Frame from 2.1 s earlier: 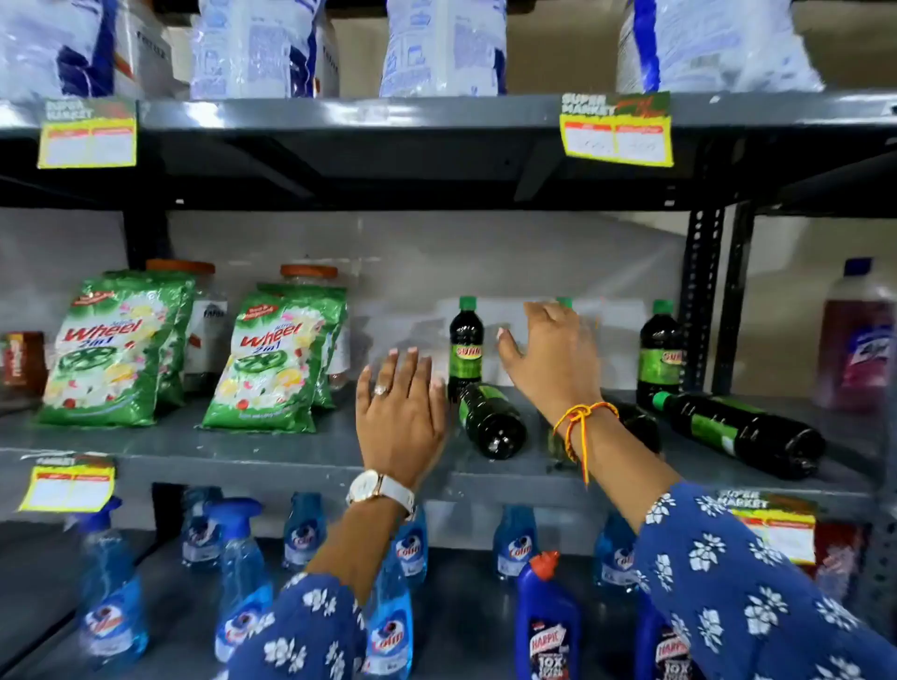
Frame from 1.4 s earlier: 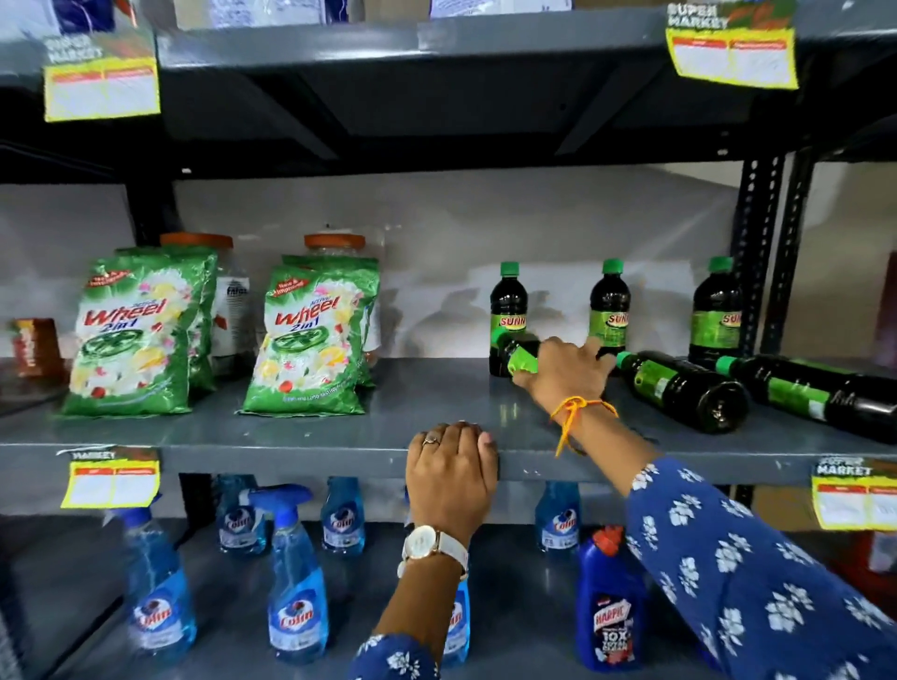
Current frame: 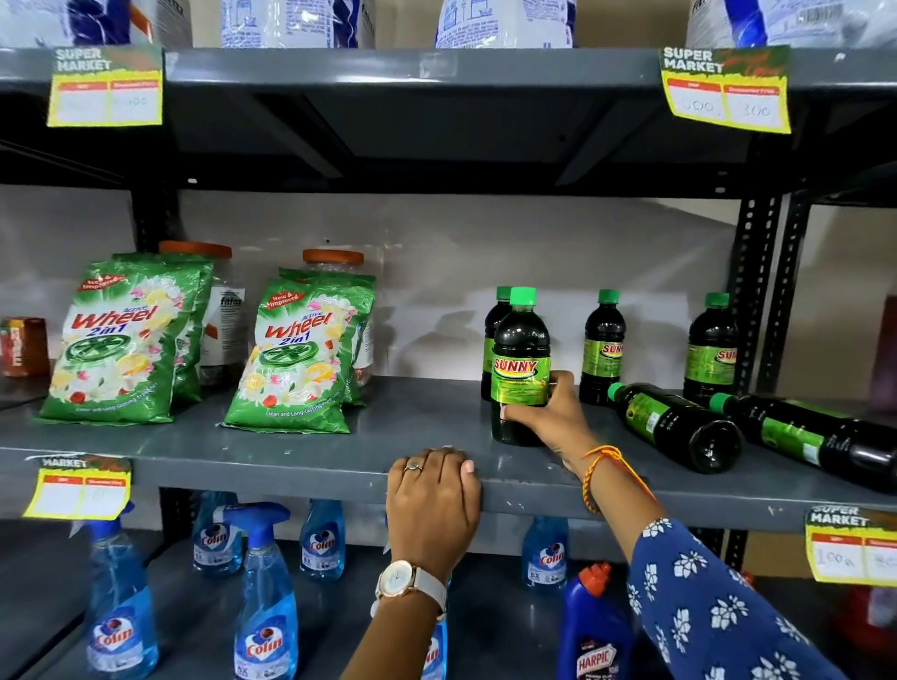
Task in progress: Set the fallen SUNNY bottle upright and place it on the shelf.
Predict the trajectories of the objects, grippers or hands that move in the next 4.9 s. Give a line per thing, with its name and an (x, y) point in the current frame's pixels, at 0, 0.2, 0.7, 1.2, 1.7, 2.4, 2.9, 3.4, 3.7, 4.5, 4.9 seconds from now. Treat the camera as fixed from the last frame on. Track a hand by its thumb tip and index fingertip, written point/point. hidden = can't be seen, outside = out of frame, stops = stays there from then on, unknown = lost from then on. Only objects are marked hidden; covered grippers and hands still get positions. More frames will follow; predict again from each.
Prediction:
dark SUNNY bottle with green cap: (676, 425) (676, 425) (676, 425) (676, 425) (676, 425) (636, 375) (648, 374) (649, 374) (647, 374) (661, 378) (680, 388)
left hand: (463, 464)/(462, 473) (464, 464)/(461, 473) (461, 460)/(457, 473) (460, 465)/(452, 484) (459, 459)/(458, 474) (650, 472)/(636, 488) (652, 472)/(632, 479) (647, 473)/(631, 481) (647, 472)/(631, 479) (649, 474)/(630, 479) (653, 477)/(635, 490)
right hand: (500, 411)/(537, 379) (499, 407)/(540, 379) (501, 421)/(535, 393) (505, 435)/(539, 402) (557, 382)/(571, 395) (638, 394)/(667, 375) (637, 396)/(674, 379) (638, 412)/(675, 385) (636, 410)/(669, 387) (656, 426)/(658, 407) (681, 445)/(674, 423)

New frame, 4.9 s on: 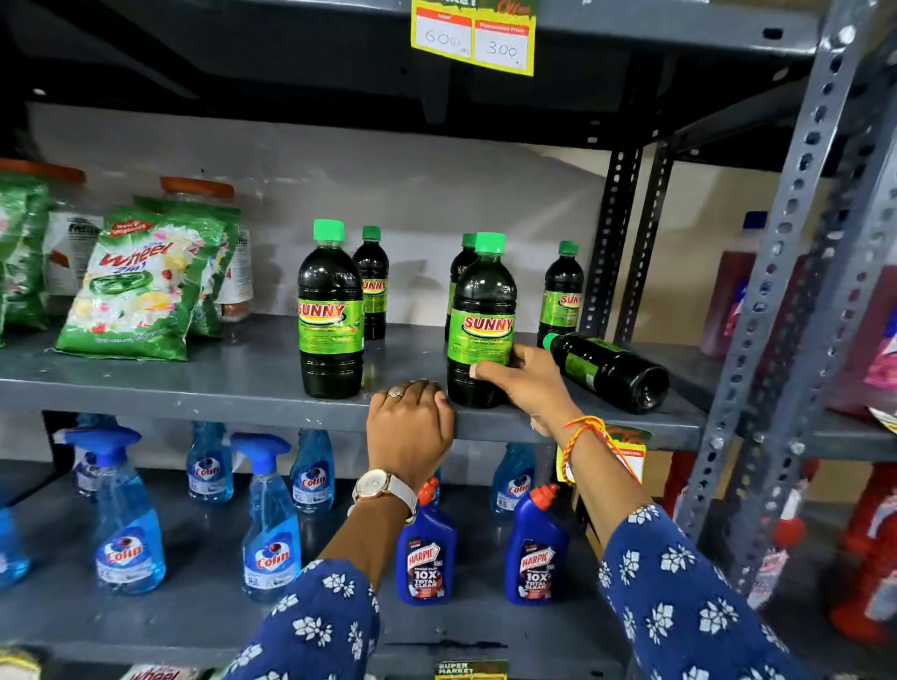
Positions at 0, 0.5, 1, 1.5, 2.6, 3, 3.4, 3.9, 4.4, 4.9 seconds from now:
dark SUNNY bottle with green cap: (605, 370) (605, 370) (605, 370) (594, 332) (593, 320) (591, 319) (593, 320) (614, 331) stops
left hand: (437, 397)/(433, 410) (437, 399)/(431, 411) (483, 409)/(475, 389) (581, 398)/(571, 422) (575, 398)/(564, 419) (576, 398)/(564, 418) (574, 399)/(564, 419) (573, 402)/(564, 424) (578, 403)/(566, 421) (358, 335)/(261, 308)
right hand: (470, 371)/(477, 353) (471, 371)/(475, 352) (579, 305)/(591, 310) (577, 341)/(598, 324) (569, 347)/(605, 329) (572, 352)/(593, 332) (577, 351)/(586, 335) (599, 370)/(607, 350) (600, 372)/(611, 351) (467, 353)/(529, 312)

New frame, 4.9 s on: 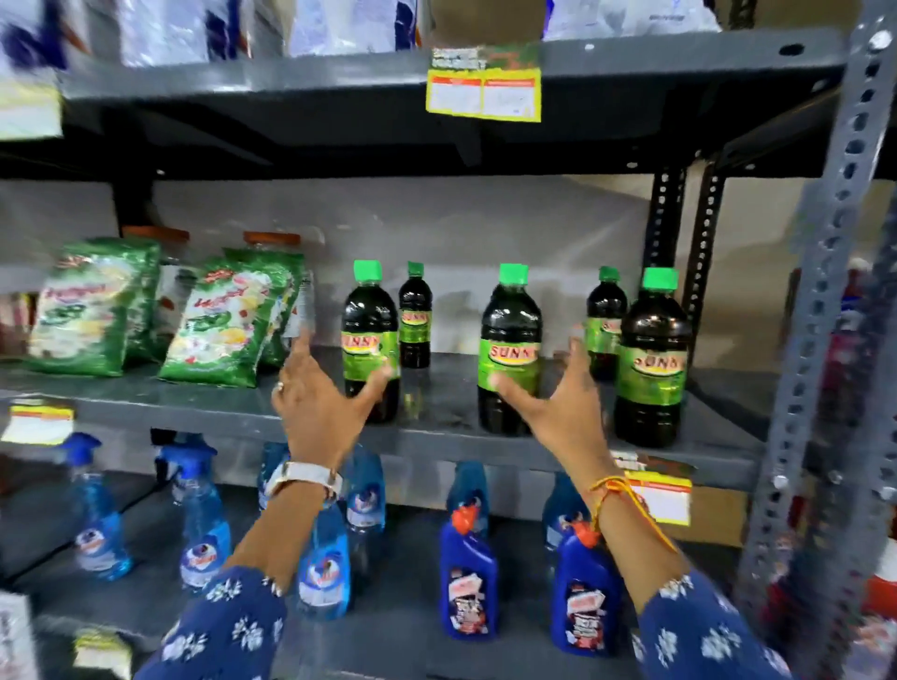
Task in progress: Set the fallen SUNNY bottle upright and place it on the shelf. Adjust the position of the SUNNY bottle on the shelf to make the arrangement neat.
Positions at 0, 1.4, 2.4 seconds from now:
left hand: (390, 364)/(310, 341) (383, 403)/(315, 361) (538, 418)/(473, 398)
right hand: (490, 380)/(557, 340) (499, 397)/(566, 351) (611, 428)/(636, 395)

